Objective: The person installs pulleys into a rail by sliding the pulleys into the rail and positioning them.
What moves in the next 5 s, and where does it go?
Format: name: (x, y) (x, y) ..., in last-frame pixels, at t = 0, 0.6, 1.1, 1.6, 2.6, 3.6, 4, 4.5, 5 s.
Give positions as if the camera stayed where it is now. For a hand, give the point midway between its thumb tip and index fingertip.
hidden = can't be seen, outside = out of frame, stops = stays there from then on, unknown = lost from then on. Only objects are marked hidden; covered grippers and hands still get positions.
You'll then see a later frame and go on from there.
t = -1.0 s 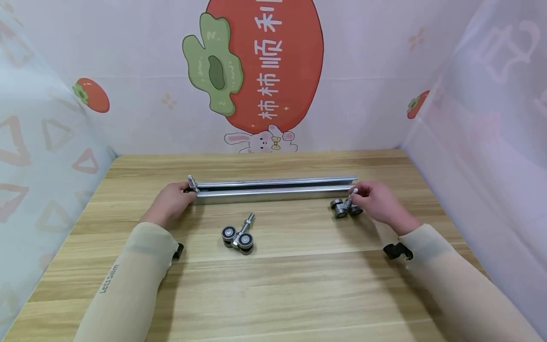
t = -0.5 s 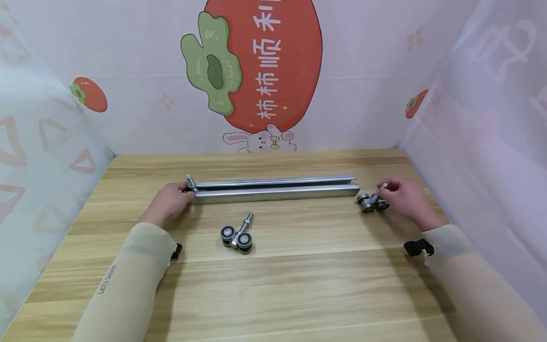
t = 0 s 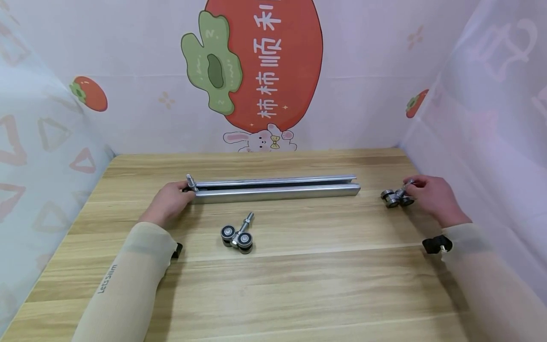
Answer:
metal four-wheel pulley with bolt: (398, 197) (406, 189) (392, 187) (375, 186) (358, 182) (325, 182) (307, 182) (287, 183) (278, 183)
right hand: (403, 183) (411, 175) (399, 173) (378, 173) (357, 173) (322, 176) (304, 178) (284, 180) (273, 180)

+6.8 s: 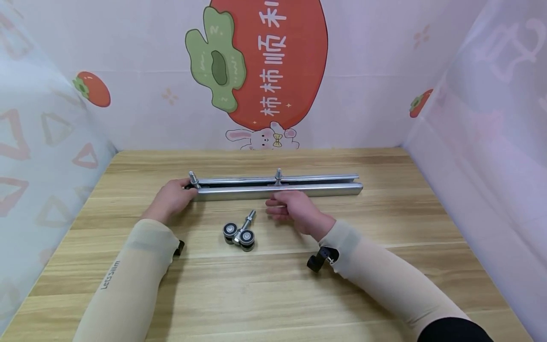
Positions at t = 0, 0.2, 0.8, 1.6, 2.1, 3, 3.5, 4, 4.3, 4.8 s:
metal four-wheel pulley with bolt: (240, 233) (240, 233) (240, 233) (239, 234) (239, 235) (255, 218) (258, 216) (264, 216) (276, 217) (304, 214)
right hand: (268, 196) (265, 205) (258, 208) (244, 212) (241, 210) (250, 200) (251, 203) (260, 205) (273, 205) (302, 203)

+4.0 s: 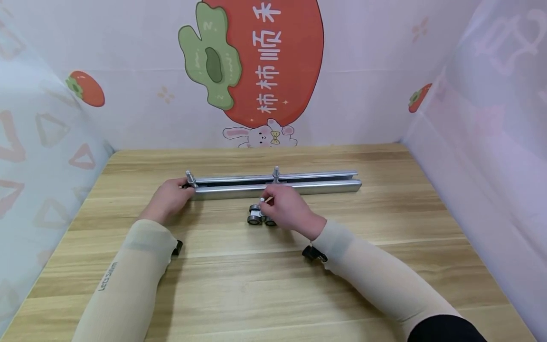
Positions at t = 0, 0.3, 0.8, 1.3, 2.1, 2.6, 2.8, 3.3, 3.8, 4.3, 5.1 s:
metal four-wheel pulley with bolt: (262, 215) (274, 215) (301, 213) (334, 208) (388, 192) (407, 185) (409, 182) (394, 180) (376, 181) (367, 180) (359, 178)
right hand: (257, 204) (270, 204) (300, 202) (334, 196) (397, 179) (416, 171) (418, 168) (403, 166) (383, 168) (372, 168) (360, 168)

